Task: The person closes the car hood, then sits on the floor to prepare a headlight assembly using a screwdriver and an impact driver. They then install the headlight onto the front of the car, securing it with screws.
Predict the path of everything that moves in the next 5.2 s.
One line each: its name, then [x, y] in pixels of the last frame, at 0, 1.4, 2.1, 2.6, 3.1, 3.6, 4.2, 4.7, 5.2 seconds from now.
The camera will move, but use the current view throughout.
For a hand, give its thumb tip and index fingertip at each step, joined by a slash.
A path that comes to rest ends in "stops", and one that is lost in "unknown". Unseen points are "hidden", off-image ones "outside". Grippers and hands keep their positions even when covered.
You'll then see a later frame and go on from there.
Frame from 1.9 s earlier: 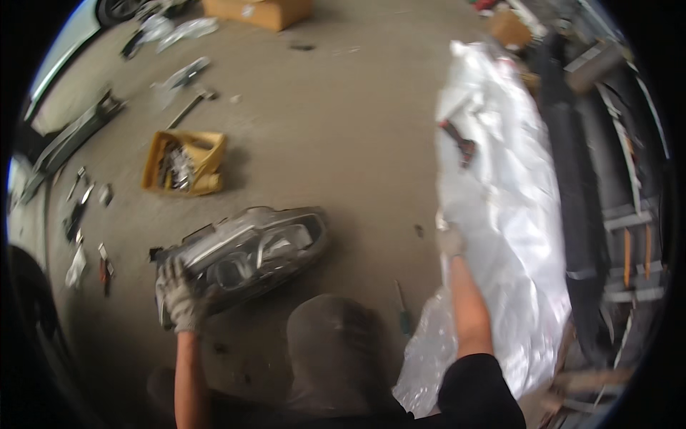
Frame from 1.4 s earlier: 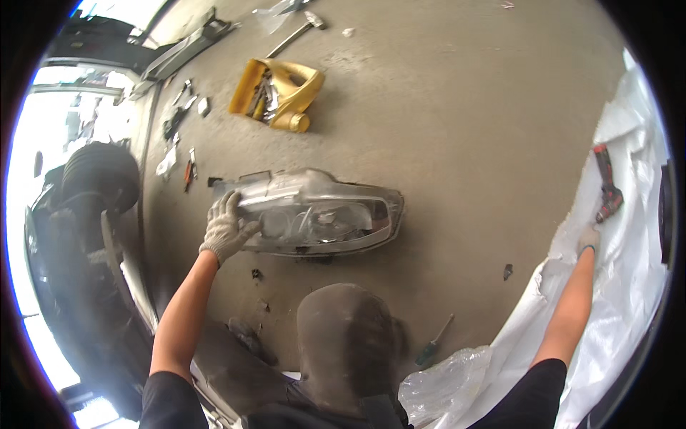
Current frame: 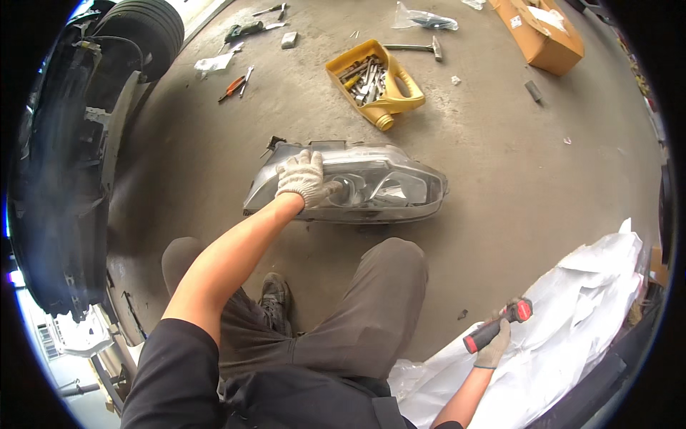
red and black cordless impact driver: [501, 324] [411, 255] [397, 250] [400, 255] [400, 259] [401, 267] [414, 260] [418, 256] [412, 255]
left hand: [337, 187]/[316, 157] [346, 182]/[323, 152] [346, 182]/[323, 153] [346, 178]/[324, 147] [376, 216]/[388, 220] [377, 218]/[386, 220] [369, 210]/[383, 210] [371, 209]/[379, 218] [366, 220]/[379, 222]
right hand: [506, 319]/[500, 312] [400, 250]/[418, 248] [394, 238]/[394, 241] [395, 243]/[395, 247] [392, 246]/[395, 243] [394, 257]/[398, 254] [409, 247]/[408, 251] [413, 243]/[412, 246] [405, 240]/[400, 246]

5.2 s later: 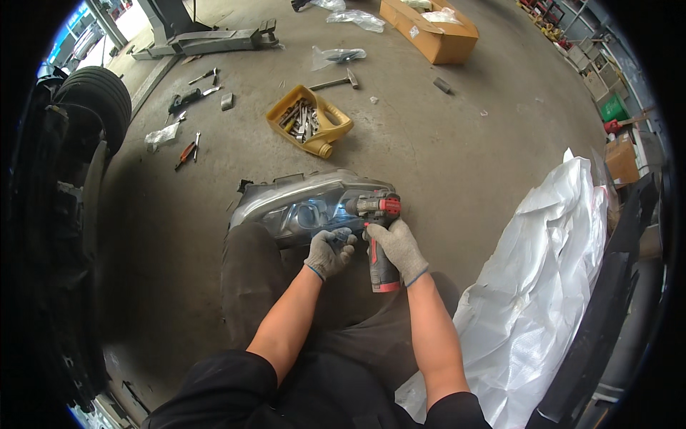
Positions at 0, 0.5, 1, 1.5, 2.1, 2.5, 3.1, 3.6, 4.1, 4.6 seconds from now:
red and black cordless impact driver: [382, 235] [369, 232] [306, 249] [292, 270] [295, 271] [296, 270] [306, 268] [299, 271] [303, 274] [305, 271]
left hand: [334, 233]/[345, 231] [284, 194]/[291, 191] [249, 204]/[258, 203] [261, 255]/[269, 255] [275, 248]/[274, 255] [279, 247]/[279, 253] [278, 247]/[276, 252] [281, 244]/[278, 249] [278, 237]/[287, 248] [281, 225]/[288, 233]
right hand: [371, 227]/[369, 235] [362, 231]/[361, 223] [293, 253]/[298, 239] [283, 263]/[287, 265] [286, 263]/[290, 266] [287, 262]/[290, 266] [297, 263]/[302, 266] [288, 265]/[292, 268] [295, 270]/[299, 270] [298, 266]/[298, 259]

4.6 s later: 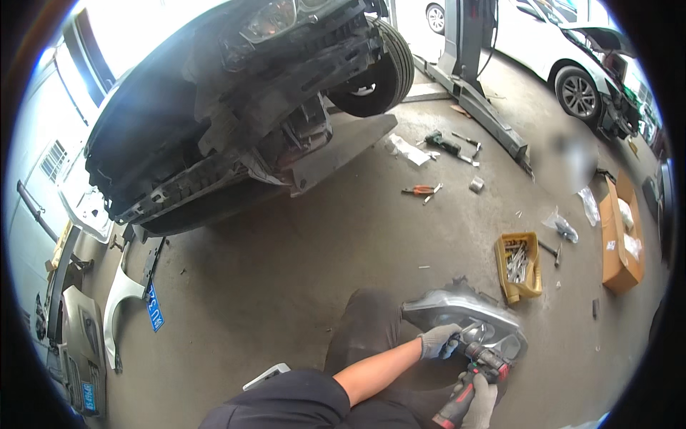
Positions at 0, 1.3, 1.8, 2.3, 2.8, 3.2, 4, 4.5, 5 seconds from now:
red and black cordless impact driver: [473, 381] hidden hidden [23, 200] [30, 216] [32, 212] [62, 165] stops
white car hood: [150, 59] [150, 59] [150, 59] [150, 59] [125, 77] [135, 70] [134, 52] [136, 71] [135, 59]
left hand: [463, 329]/[462, 339] [37, 165]/[54, 152] unknown

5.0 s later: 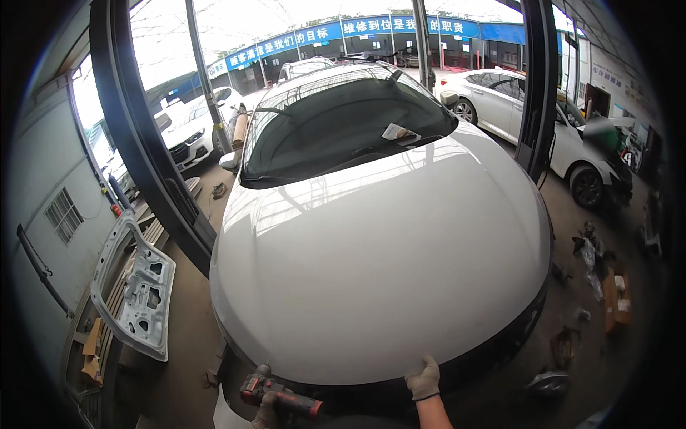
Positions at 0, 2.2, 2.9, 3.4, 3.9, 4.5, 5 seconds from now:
white car hood: [381, 268] hidden hidden [248, 128] [220, 124] [213, 130] [215, 138]
hood prop rod: hidden [272, 318] [268, 316] [201, 254] [185, 202] stops

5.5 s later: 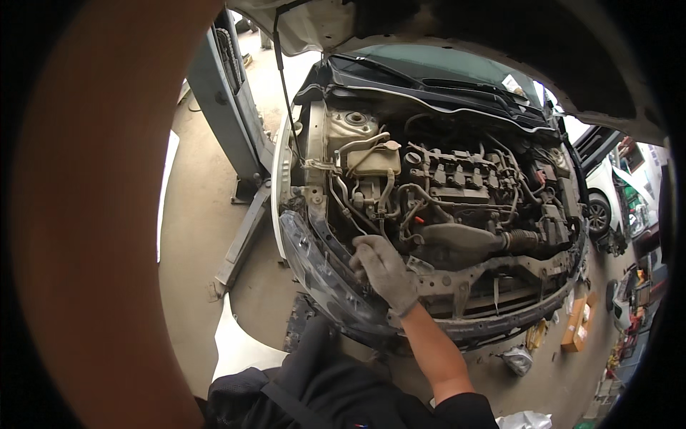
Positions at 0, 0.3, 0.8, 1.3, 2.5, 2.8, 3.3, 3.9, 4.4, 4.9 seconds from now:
red and black cordless impact driver: hidden hidden [340, 321] [400, 377] [322, 340] [319, 338] [320, 336] [318, 330] [319, 331] [321, 338]
white car hood: [482, 27] [501, 31] [318, 100] stops
left hand: outside [152, 1]/outside [371, 342]/[365, 331] [325, 342]/[330, 343] [346, 307]/[345, 310] [350, 303]/[344, 307] [349, 304]/[344, 306] [349, 302]/[342, 304] [347, 305]/[340, 305] [352, 293]/[345, 299]
right hand: [364, 247]/[358, 245] [422, 297]/[416, 285] [357, 361]/[384, 326] [395, 381]/[396, 362] [324, 339]/[326, 329] [320, 336]/[322, 325] [318, 333]/[322, 324] [316, 326]/[317, 321] [316, 327]/[319, 321] [320, 333]/[320, 326]

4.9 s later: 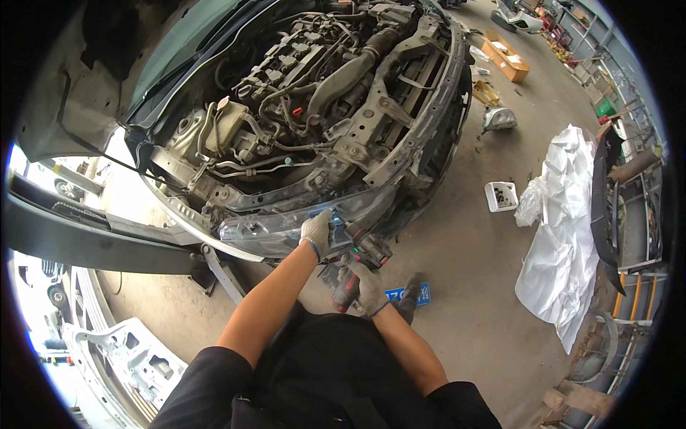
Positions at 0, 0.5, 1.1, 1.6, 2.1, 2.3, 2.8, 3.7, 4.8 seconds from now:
red and black cordless impact driver: [359, 264] [363, 265] [369, 268] [371, 265] [380, 141] [379, 138] [380, 148] stops
left hand: [330, 210]/[332, 220] [334, 208]/[336, 213] [332, 210]/[334, 221] [320, 209]/[319, 220] [300, 227]/[307, 238] [296, 236]/[307, 246] [309, 235]/[320, 244] [331, 250]/[326, 237] [337, 252]/[347, 268]
right hand: [353, 263]/[347, 259] [356, 265]/[351, 259] [363, 272]/[356, 263] [369, 268]/[361, 257] [382, 159]/[393, 126] [385, 158]/[392, 121] [343, 203]/[338, 207] [339, 236]/[330, 242] [356, 252]/[349, 246]

